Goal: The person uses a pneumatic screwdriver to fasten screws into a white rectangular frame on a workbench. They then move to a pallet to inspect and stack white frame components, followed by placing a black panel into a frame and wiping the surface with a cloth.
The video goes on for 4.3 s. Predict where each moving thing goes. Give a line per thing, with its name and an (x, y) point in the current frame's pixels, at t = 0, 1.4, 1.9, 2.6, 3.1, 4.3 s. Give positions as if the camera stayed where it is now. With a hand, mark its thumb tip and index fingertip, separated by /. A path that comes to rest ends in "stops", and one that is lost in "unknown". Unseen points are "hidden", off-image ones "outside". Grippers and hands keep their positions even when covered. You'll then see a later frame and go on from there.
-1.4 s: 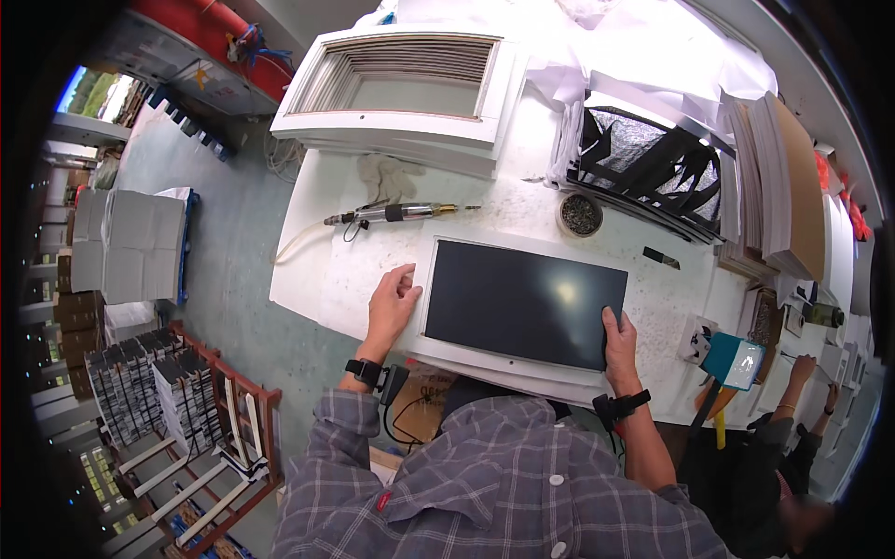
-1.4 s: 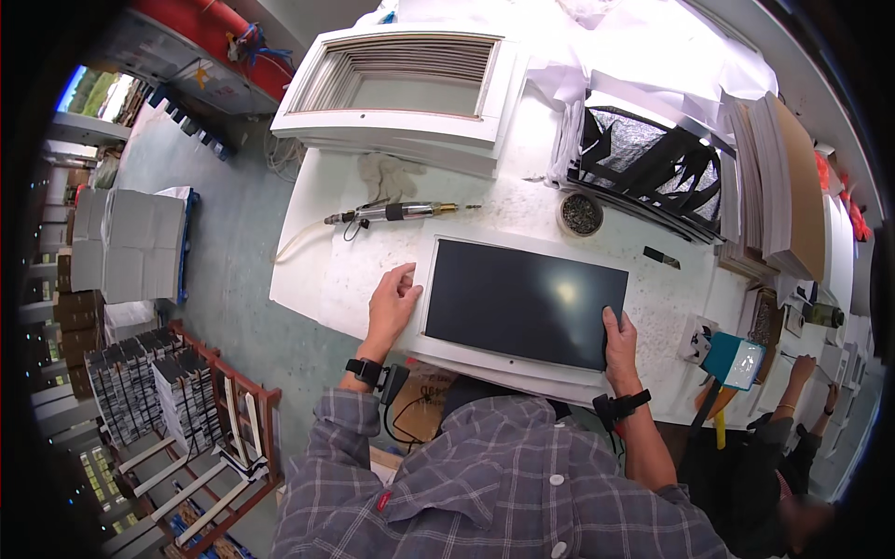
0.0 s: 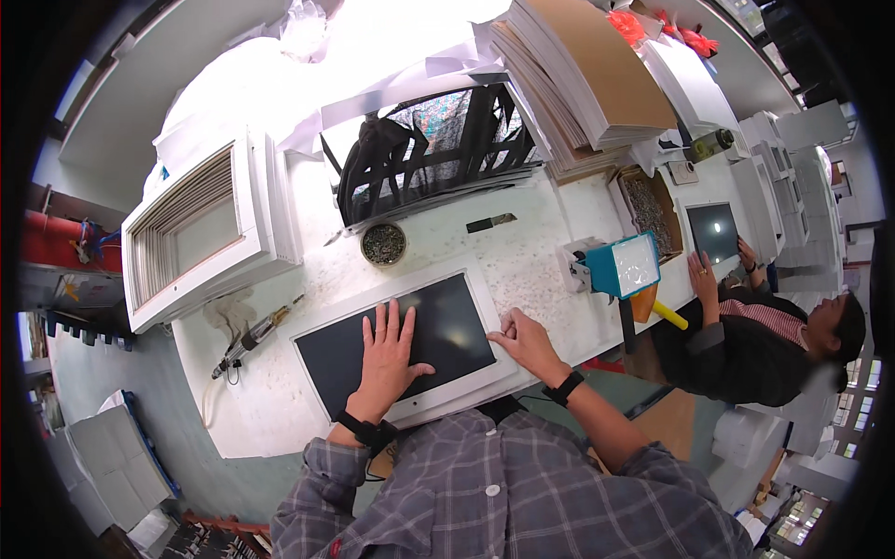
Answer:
teal glue roller applicator: (622, 267) (613, 260) (623, 254) (502, 278) (486, 287) (434, 305)
left hand: (430, 373)/(412, 308) (565, 289)/(562, 245) (572, 295)/(557, 256) (324, 406)/(303, 397) (325, 395)/(303, 388) (324, 391)/(303, 385)
right hand: (491, 337)/(509, 332) (598, 299)/(606, 300) (628, 295)/(636, 288) (546, 289)/(555, 280) (528, 296)/(535, 286) (485, 314)/(491, 300)

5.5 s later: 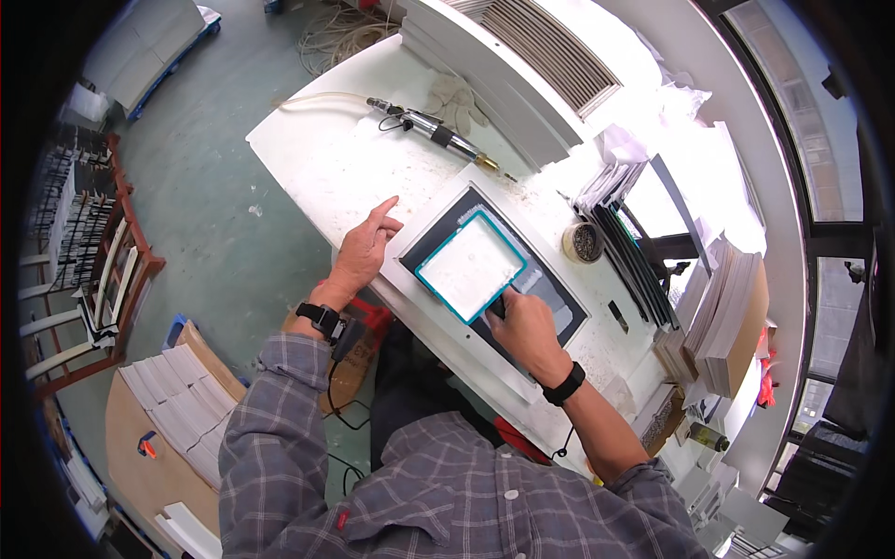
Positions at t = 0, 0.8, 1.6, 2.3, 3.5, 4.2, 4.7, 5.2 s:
teal glue roller applicator: (471, 267) (506, 247) (601, 375) (658, 445) (669, 439) (681, 495) stops
brown and white backing board: (750, 328) (750, 328) (750, 328) (750, 328) (746, 340) (771, 350) (795, 344) (797, 282)
left hand: (382, 231)/(395, 199) (403, 261)/(411, 209) (387, 254)/(399, 207) (368, 238)/(381, 197) (725, 337)/(710, 331) (756, 347)/(743, 347) (760, 351)/(752, 356) (729, 202)/(716, 228)
right hand: (490, 314)/(502, 306) (517, 291)/(531, 286) (600, 413)/(605, 412) (639, 461)/(636, 465) (649, 463)/(655, 460) (682, 491)/(693, 487) (767, 359)/(757, 356) (755, 369)/(775, 363)

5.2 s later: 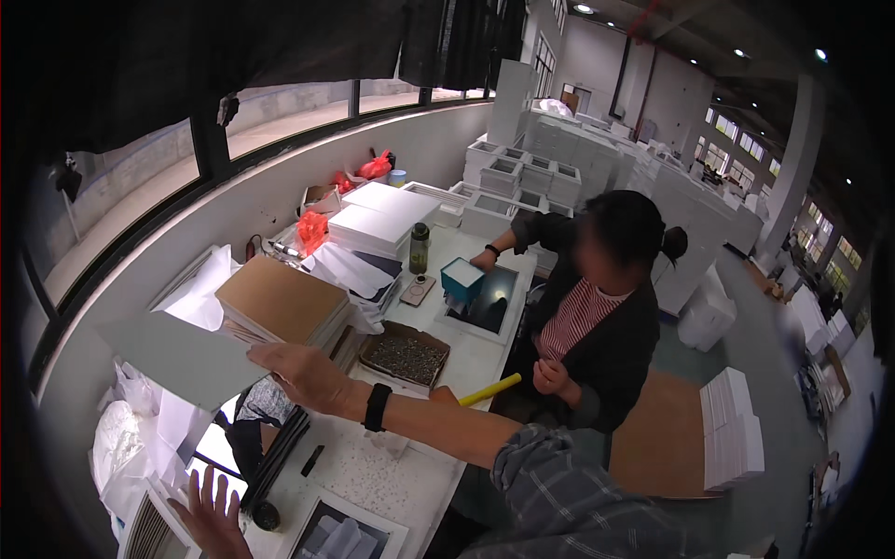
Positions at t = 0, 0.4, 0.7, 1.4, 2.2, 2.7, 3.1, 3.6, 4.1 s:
brown and white backing board: (182, 358) outside outside outside outside outside (339, 551) stops
left hand: (171, 498)/(193, 470) outside outside outside outside outside outside outside outside
right hand: (273, 371)/(255, 354) (378, 516)/(359, 522) (403, 493)/(384, 486) (430, 518)/(432, 521) (373, 500)/(378, 500) (351, 500)/(358, 502) (350, 496)/(358, 500) (347, 501)/(354, 503) (344, 504)/(354, 507)

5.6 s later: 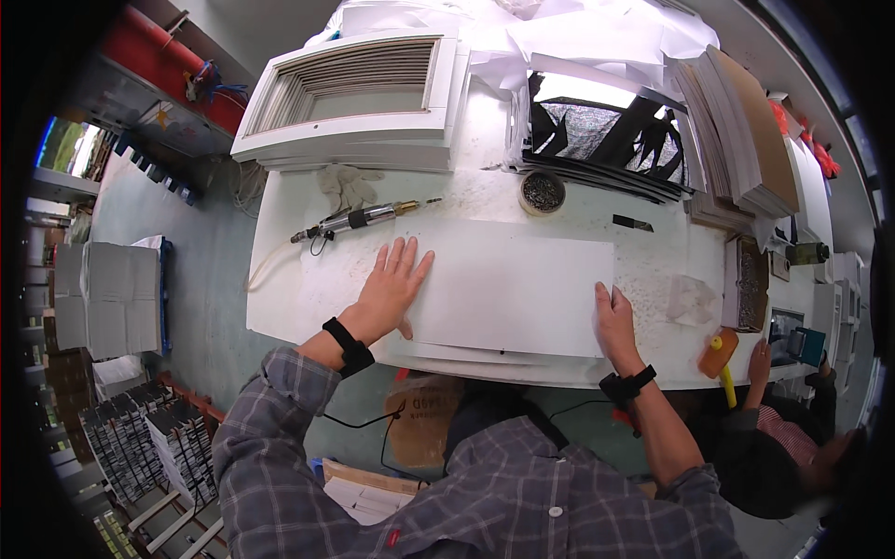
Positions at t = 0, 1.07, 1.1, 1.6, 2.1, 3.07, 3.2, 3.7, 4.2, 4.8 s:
left hand: (402, 335)/(428, 254) (397, 344)/(419, 259) (397, 345)/(419, 259) (396, 340)/(434, 261) (412, 343)/(441, 261) (523, 346)/(531, 262) (524, 346)/(534, 261) (529, 349)/(536, 266) (474, 329)/(471, 248) (412, 352)/(417, 272)
right hand: (598, 286)/(595, 301) (564, 310)/(591, 260) (564, 310)/(590, 261) (574, 345)/(595, 278) (574, 353)/(593, 285) (566, 349)/(590, 280) (580, 349)/(592, 279) (585, 350)/(593, 281) (581, 335)/(596, 258) (562, 340)/(591, 262)

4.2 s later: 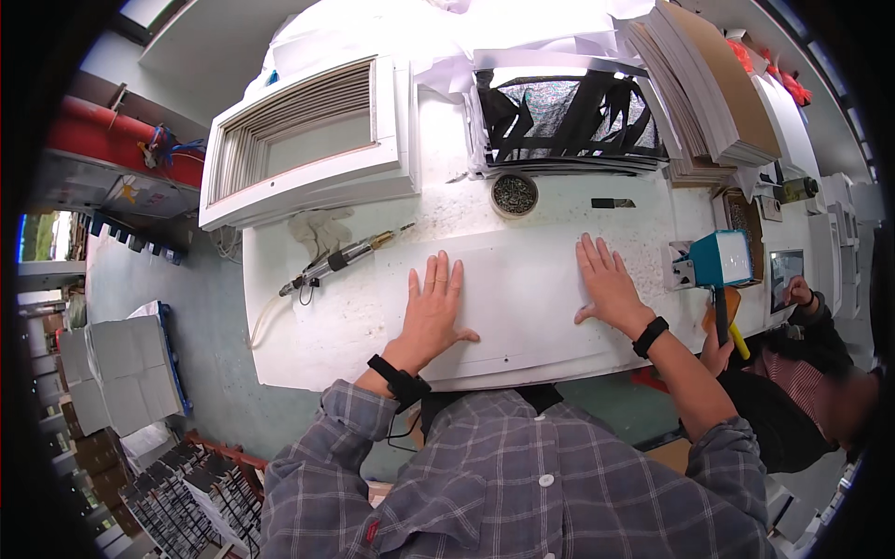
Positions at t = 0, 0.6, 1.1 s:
left hand: (475, 340)/(455, 263) (421, 374)/(408, 298) (331, 300)/(311, 265)
right hand: (582, 323)/(583, 245) (563, 332)/(578, 251) (550, 311)/(564, 253)

